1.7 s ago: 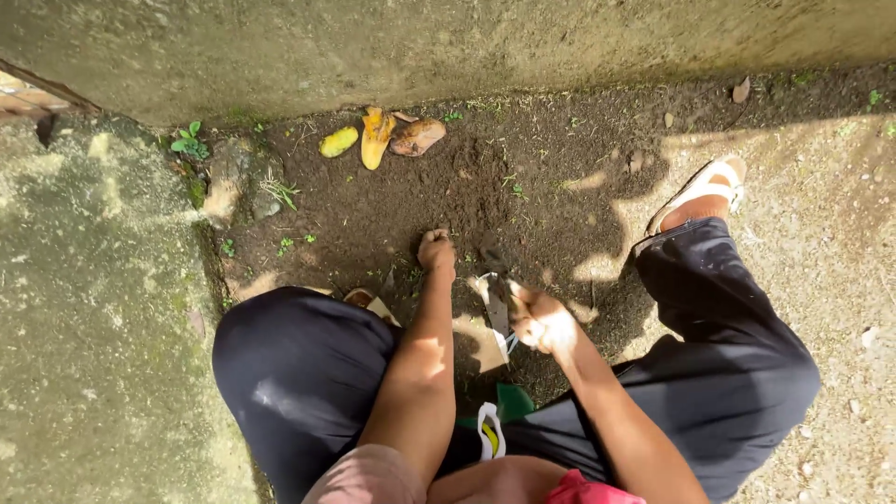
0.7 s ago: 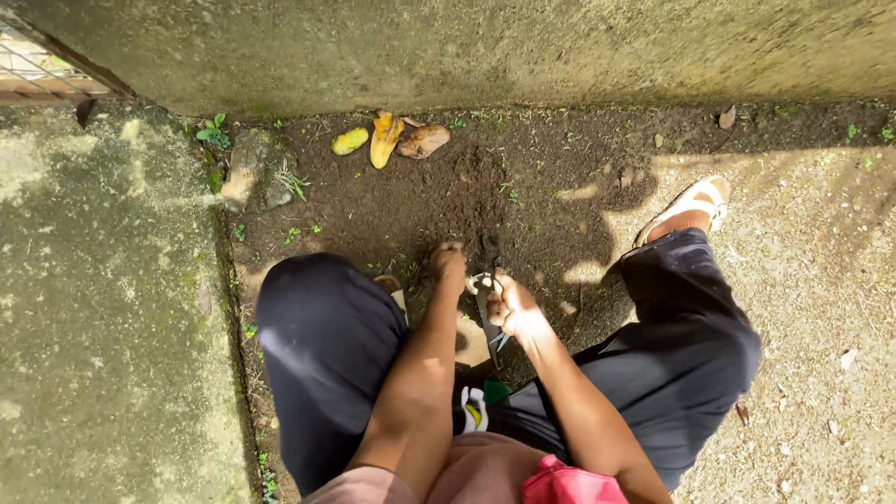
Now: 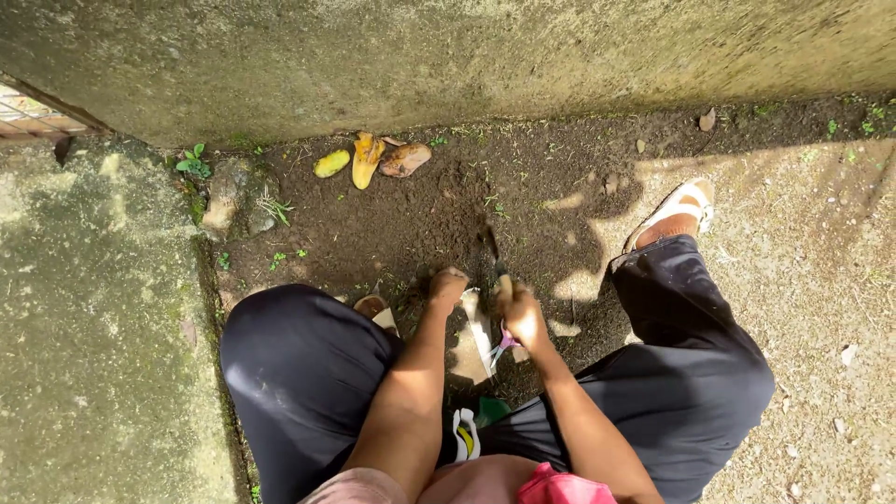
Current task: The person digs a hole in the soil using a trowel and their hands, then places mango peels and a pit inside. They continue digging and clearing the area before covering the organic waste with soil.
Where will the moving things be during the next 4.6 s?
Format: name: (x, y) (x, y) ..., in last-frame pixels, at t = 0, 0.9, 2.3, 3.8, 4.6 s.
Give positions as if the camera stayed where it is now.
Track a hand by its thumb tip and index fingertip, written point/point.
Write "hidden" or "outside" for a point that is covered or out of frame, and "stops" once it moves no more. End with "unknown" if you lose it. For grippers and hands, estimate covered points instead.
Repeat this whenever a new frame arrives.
trowel with wooden handle: (498, 263) (487, 249) (496, 209) (449, 204) (471, 213)
left hand: (465, 282)/(463, 281) (402, 230)/(396, 221) (481, 260)/(478, 257) (415, 205)/(411, 196) (421, 212)/(415, 204)
right hand: (505, 288)/(500, 296) (495, 269)/(491, 266) (505, 225)/(501, 235) (453, 220)/(454, 228) (470, 228)/(475, 223)

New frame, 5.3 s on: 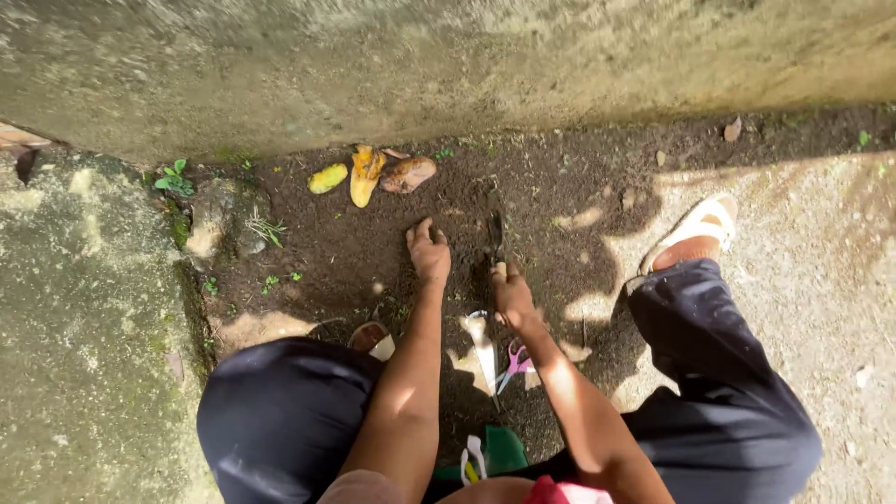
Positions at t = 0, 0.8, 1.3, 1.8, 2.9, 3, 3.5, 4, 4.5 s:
trowel with wooden handle: (498, 252) (493, 230) (502, 262) (475, 254) (489, 306) (486, 296) (487, 286) (480, 297) (481, 302)
left hand: (439, 233)/(428, 219) (453, 248)/(433, 222) (459, 243)/(433, 218) (454, 247)/(435, 232) (439, 258)/(431, 250) (436, 267)/(430, 259) (434, 253)/(432, 250) (425, 274)/(427, 278) (490, 296)/(493, 314)
right hand: (499, 269)/(503, 266) (496, 249)/(501, 245) (515, 280)/(504, 293) (482, 289)/(490, 269) (502, 319)/(480, 323) (495, 310)/(475, 314) (487, 312)/(475, 315) (476, 320)/(473, 326) (486, 320)/(484, 337)

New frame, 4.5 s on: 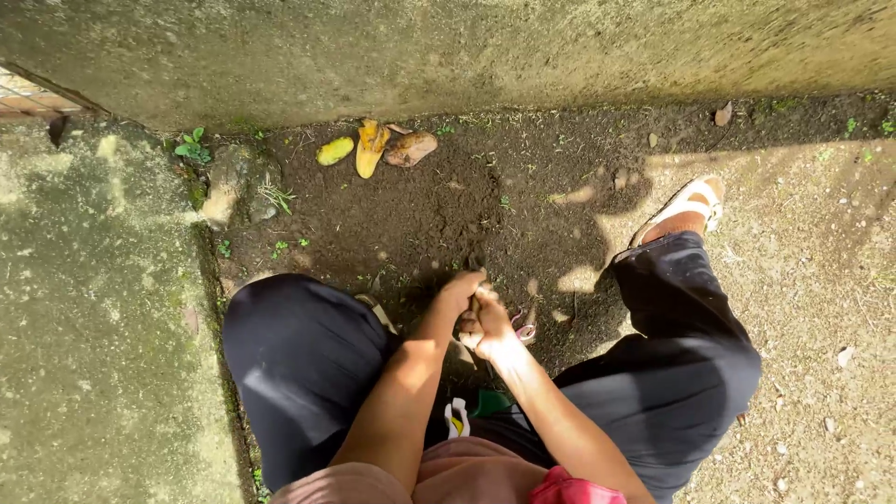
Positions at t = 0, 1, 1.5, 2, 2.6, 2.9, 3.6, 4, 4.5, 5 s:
trowel with wooden handle: (475, 272) (506, 253) (513, 239) (477, 243) (495, 215) (503, 206) (491, 197) (478, 188) (465, 181) (488, 224)
left hand: (485, 273)/(488, 290) (511, 250)/(515, 262) (459, 228)/(458, 234) (440, 226)/(419, 201) (460, 234)/(440, 189) (463, 232)/(442, 193) (456, 229)/(437, 195) (456, 229)/(436, 197) (449, 230)/(419, 198) (407, 197)/(401, 190)
right hand: (479, 290)/(476, 304) (504, 284)/(495, 292) (518, 260)/(510, 271) (481, 267)/(485, 266) (496, 238)/(508, 239) (509, 228)/(504, 239) (501, 215)/(502, 224) (484, 207)/(494, 213) (478, 192)/(478, 209) (500, 237)/(493, 261)

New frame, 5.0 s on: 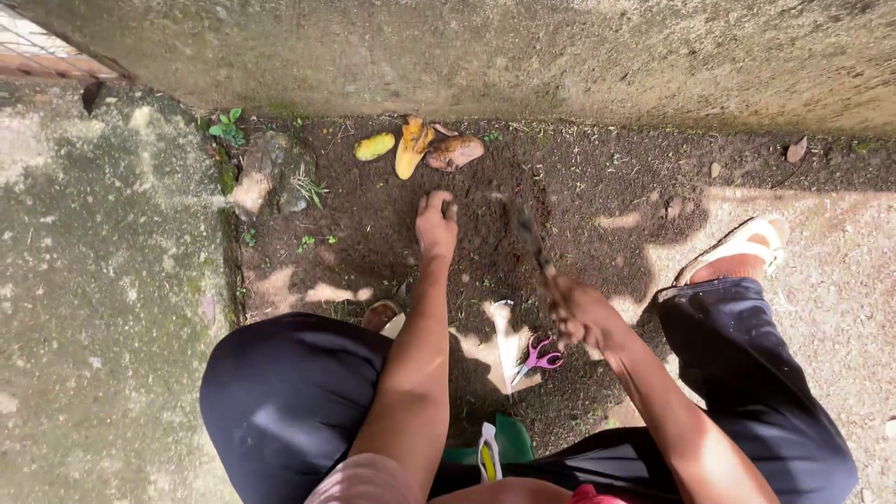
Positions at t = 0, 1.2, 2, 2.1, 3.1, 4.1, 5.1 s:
trowel with wooden handle: (536, 255) (542, 255) (530, 223) (523, 229) (514, 242) (508, 237) (504, 239)
left hand: (450, 208)/(444, 200) (450, 203)/(463, 189) (461, 197)/(464, 201) (448, 193)/(461, 188) (448, 195)/(458, 187) (408, 194)/(409, 187) (441, 209)/(442, 208)
right hand: (548, 273)/(535, 294) (578, 273)/(570, 268) (557, 251)/(557, 248) (572, 251)/(560, 245) (551, 270)/(542, 259) (535, 258)/(519, 234) (535, 263)/(519, 243)

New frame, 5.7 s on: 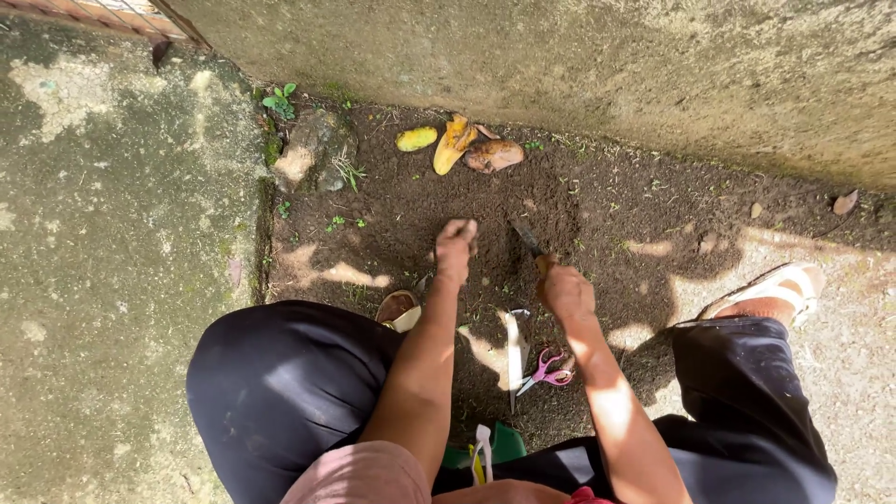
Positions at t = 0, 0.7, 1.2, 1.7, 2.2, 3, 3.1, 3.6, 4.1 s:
trowel with wooden handle: (535, 249) (488, 244) (491, 242) (504, 251) (587, 311) (562, 314) (554, 311) (550, 298) (545, 323)
green grass tuft: (349, 174) (349, 174) (349, 174) (348, 167) (409, 147) hidden hidden hidden hidden
left hand: (473, 228)/(473, 231) (382, 224)/(366, 215) (366, 196)/(367, 202) (364, 157)/(341, 173) (410, 152)/(413, 150) (486, 252)/(490, 245) (487, 254)/(488, 249) (495, 257)/(483, 252) (476, 253)/(466, 250)
right hand: (562, 277)/(557, 262) (515, 273)/(512, 253) (533, 273)/(517, 256) (522, 277)/(525, 251) (602, 334)/(581, 327) (566, 324)/(551, 315) (563, 324)/(546, 313) (551, 318)/(536, 314) (552, 359)/(560, 338)

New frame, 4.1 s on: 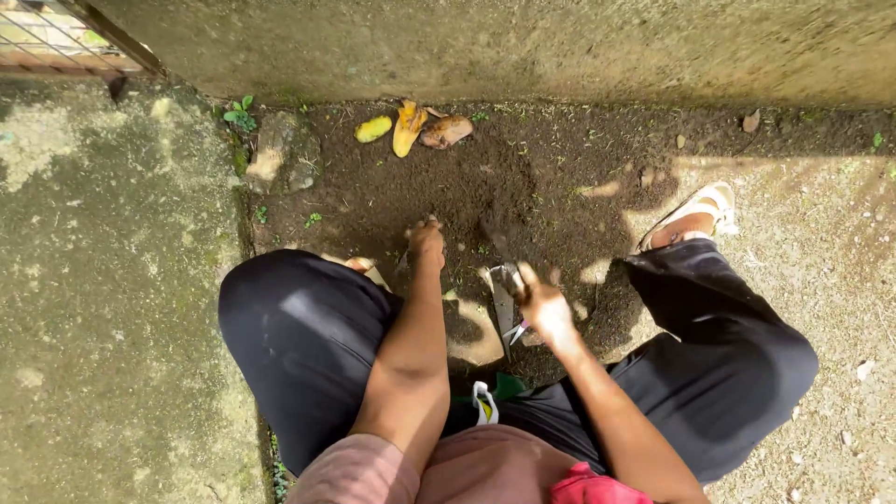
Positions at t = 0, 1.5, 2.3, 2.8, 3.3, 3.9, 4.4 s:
trowel with wooden handle: (507, 258) (483, 243) (470, 238) (489, 237) (475, 210) (553, 205) (535, 219)
left hand: (433, 220)/(424, 223) (433, 221)/(432, 226) (422, 222)/(421, 224) (439, 220)/(439, 227) (426, 186)/(428, 194) (518, 109)/(506, 108) (496, 191)/(484, 187)
right hand: (521, 286)/(524, 269) (506, 267)/(493, 244) (486, 250)/(483, 239) (509, 260)/(502, 244) (487, 229)/(482, 226) (555, 222)/(556, 212) (538, 243)/(543, 231)

